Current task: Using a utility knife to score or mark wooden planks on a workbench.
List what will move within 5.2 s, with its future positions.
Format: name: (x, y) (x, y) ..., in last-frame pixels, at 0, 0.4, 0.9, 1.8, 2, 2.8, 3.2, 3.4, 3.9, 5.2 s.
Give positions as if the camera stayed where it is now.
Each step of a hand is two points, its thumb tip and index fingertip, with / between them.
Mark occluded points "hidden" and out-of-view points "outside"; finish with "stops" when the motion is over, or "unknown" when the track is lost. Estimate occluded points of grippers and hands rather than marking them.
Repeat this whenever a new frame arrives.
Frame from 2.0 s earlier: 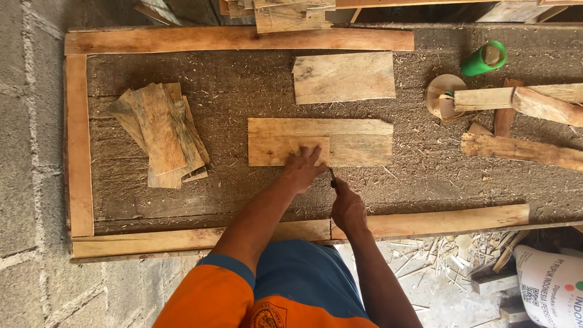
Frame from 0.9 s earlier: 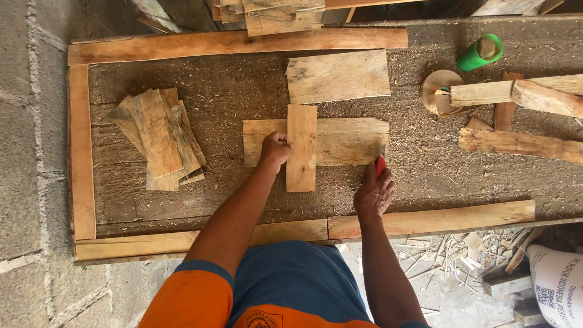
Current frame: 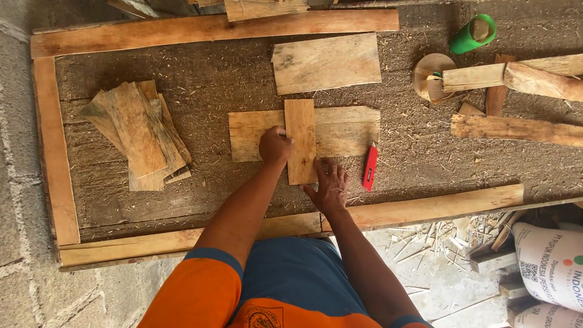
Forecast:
red utility knife: (371, 167) (371, 167) (371, 167) (371, 167) (371, 167) (368, 147) (314, 122) (312, 123) (311, 134) (315, 132)
left hand: (292, 139)/(285, 136) (293, 140)/(284, 139) (293, 140)/(284, 140) (287, 137)/(287, 129) (298, 142)/(299, 141) (297, 147)/(298, 134) (297, 144)/(302, 127) (300, 144)/(302, 129) (296, 152)/(304, 127) (304, 138)/(308, 122)
right hand: (302, 189)/(318, 159) (301, 188)/(317, 159) (303, 185)/(317, 159) (303, 186)/(318, 160) (304, 185)/(318, 159) (371, 151)/(367, 147) (321, 137)/(321, 116) (317, 143)/(320, 118) (319, 147)/(314, 133) (323, 147)/(321, 131)

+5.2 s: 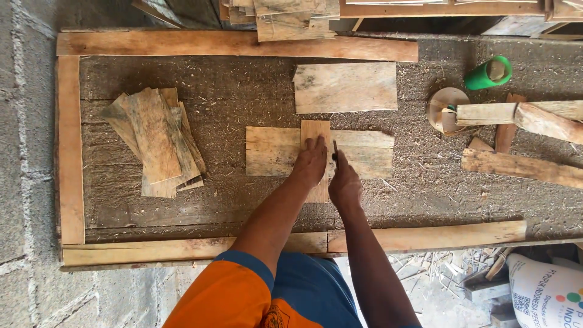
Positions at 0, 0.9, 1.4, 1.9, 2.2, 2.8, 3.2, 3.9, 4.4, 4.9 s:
red utility knife: (335, 154) (331, 157) (329, 188) (336, 154) (329, 141) (328, 162) (331, 205) (331, 140) (330, 160) (330, 188)
left hand: (318, 156)/(323, 141) (310, 164)/(320, 144) (313, 159)/(321, 142) (310, 157)/(320, 141) (317, 157)/(319, 143) (313, 162)/(320, 145) (311, 160)/(321, 143) (314, 159)/(321, 141) (315, 162)/(320, 141) (310, 170)/(321, 143)
right hand: (338, 168)/(338, 152) (336, 169)/(331, 152) (337, 204)/(330, 183) (339, 166)/(338, 150) (332, 153)/(332, 137) (334, 173)/(330, 157) (335, 223)/(332, 199) (336, 155)/(337, 134) (335, 173)/(332, 154) (338, 209)/(331, 185)

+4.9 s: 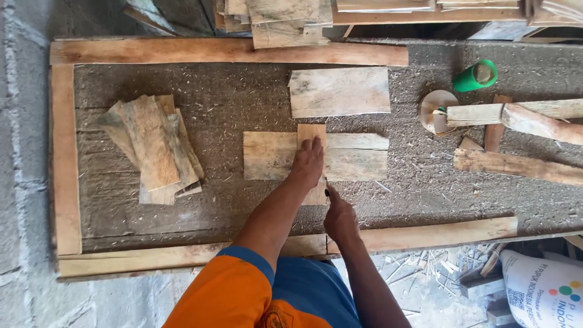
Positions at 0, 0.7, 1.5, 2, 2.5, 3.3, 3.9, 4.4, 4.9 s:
red utility knife: (328, 191) (409, 182) (415, 190) (415, 190) (415, 190) (415, 190) (416, 180) (371, 191) (329, 148)
narrow wooden template plank: (312, 164) (310, 164) (310, 164) (311, 165) (311, 164) (296, 168) stops
left hand: (307, 173)/(318, 147) (308, 170)/(317, 149) (310, 170)/(317, 148) (310, 173)/(319, 149) (309, 173)/(319, 148) (312, 188)/(310, 161) (313, 174)/(317, 160) (319, 166)/(315, 151) (313, 172)/(315, 161)
right hand: (336, 212)/(328, 188) (404, 187)/(410, 195) (387, 147)/(390, 148) (393, 143)/(395, 145) (382, 140)/(385, 139) (385, 151)/(392, 148) (403, 180)/(422, 178) (370, 171)/(376, 168) (331, 154)/(332, 147)

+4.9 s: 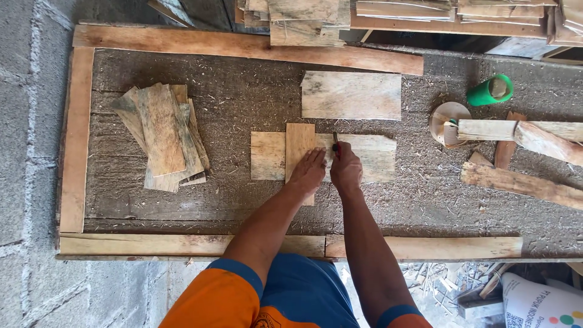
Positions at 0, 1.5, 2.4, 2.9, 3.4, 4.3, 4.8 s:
red utility knife: (336, 148) (335, 165) (335, 185) (339, 203) (397, 185) hidden hidden
narrow wooden template plank: (301, 164) (301, 165) (301, 165) (299, 165) (289, 161) (278, 162) (278, 162)
wide thin wooden sheet: (322, 157) (324, 158) (323, 158) (322, 157) (282, 153) (273, 153) (273, 153)
short wooden offcut with clipped corner: hidden hidden hidden hidden (365, 158) (357, 154) (356, 93)
left hand: (319, 171)/(321, 161) (319, 172)/(329, 155) (311, 172)/(328, 155) (309, 170)/(328, 154) (305, 168)/(315, 149) (251, 202)/(229, 183) (255, 198)/(233, 179)
right hand: (338, 154)/(339, 147) (339, 176)/(335, 161) (338, 194)/(333, 185) (341, 212)/(339, 202) (393, 191)/(403, 190) (376, 172)/(389, 172) (391, 96)/(397, 98)

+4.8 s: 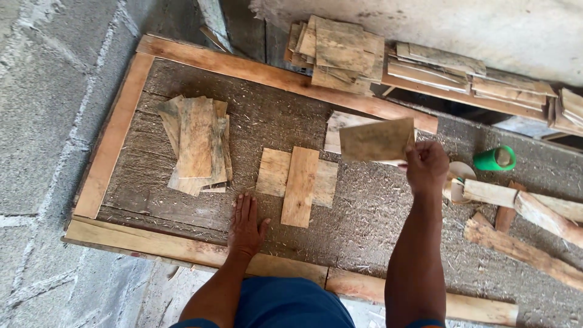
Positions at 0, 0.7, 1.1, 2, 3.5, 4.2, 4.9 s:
narrow wooden template plank: (300, 187) (300, 187) (300, 187) (302, 189) (355, 230) (372, 218) (384, 223)
wide thin wooden sheet: (297, 179) (297, 179) (297, 179) (299, 181) (304, 197) (307, 199) (304, 204)
short wooden offcut with clipped corner: (377, 140) (354, 54) (350, 60) (350, 60) (350, 60) (350, 60) hidden
left hand: (268, 218)/(252, 196) (271, 220)/(254, 198) (272, 216)/(256, 197) (263, 195)/(249, 185) (282, 198)/(279, 184) (289, 201)/(284, 191) (286, 192)/(294, 186)
right hand: (409, 147)/(414, 150) (379, 77)/(385, 73) (319, 164)/(338, 156) (299, 198)/(323, 185) (354, 239)/(353, 244) (374, 230)/(373, 227) (385, 235)/(383, 233)

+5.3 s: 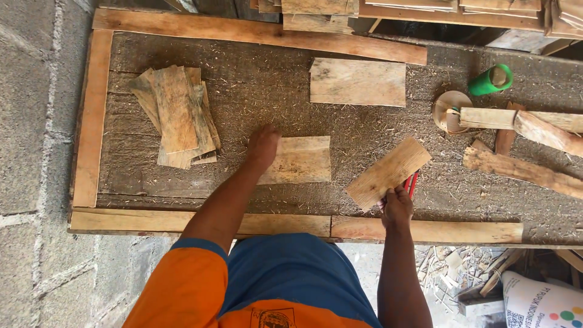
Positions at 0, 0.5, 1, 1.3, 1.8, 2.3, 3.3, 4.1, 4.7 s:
narrow wooden template plank: (388, 174) (369, 162) (324, 157) (322, 157) (321, 157) (321, 156) (321, 155) stops
wide thin wooden sheet: (291, 160) (313, 151) (327, 158) (329, 157) (331, 157) (332, 157) (331, 156) stops
left hand: (271, 141)/(279, 131) (293, 165)/(290, 163) (306, 171)/(301, 169) (295, 166)/(304, 156) (290, 172)/(307, 159) (293, 169)/(307, 159) (308, 180)/(306, 158) (306, 176)/(306, 158) (309, 130)/(311, 130)
right hand: (390, 187)/(388, 184) (373, 177)/(373, 172) (335, 165)/(337, 162) (331, 165)/(333, 162) (330, 165)/(333, 163) (329, 164)/(333, 163) (330, 163)/(334, 163) (328, 192)/(332, 165) (328, 189)/(332, 163)

